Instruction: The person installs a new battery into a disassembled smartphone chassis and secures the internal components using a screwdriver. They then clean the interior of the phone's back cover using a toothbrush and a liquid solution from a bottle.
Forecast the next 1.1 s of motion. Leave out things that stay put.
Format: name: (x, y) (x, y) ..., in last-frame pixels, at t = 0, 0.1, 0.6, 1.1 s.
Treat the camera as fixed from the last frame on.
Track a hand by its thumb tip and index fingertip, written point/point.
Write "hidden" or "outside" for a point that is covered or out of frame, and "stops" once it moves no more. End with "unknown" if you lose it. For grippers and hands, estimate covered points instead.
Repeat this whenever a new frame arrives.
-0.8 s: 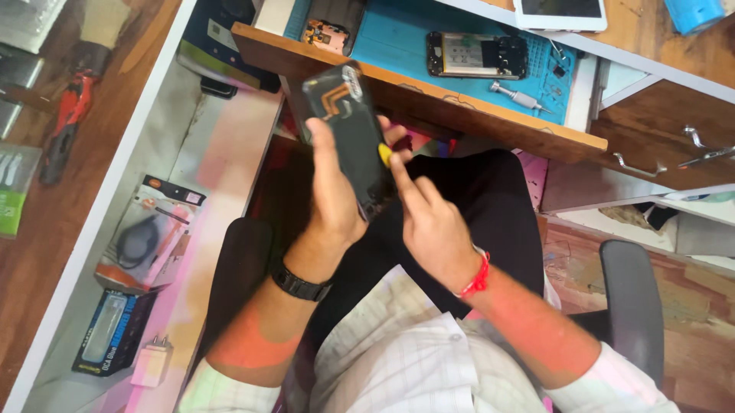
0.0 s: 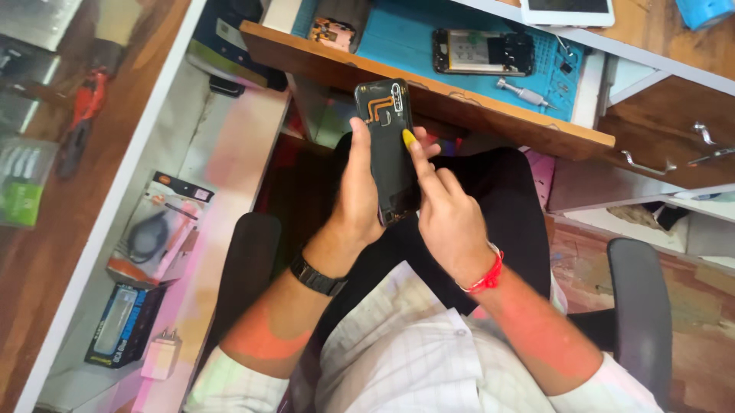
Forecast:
yellow toothbrush: (411, 145) (413, 182) (409, 222) (489, 193)
left hand: (348, 124)/(413, 124) (337, 123)/(405, 118) (341, 118)/(416, 117) (330, 135)/(389, 130)
right hand: (429, 196)/(415, 150) (429, 219)/(419, 178) (447, 243)/(413, 218) (494, 218)/(493, 183)

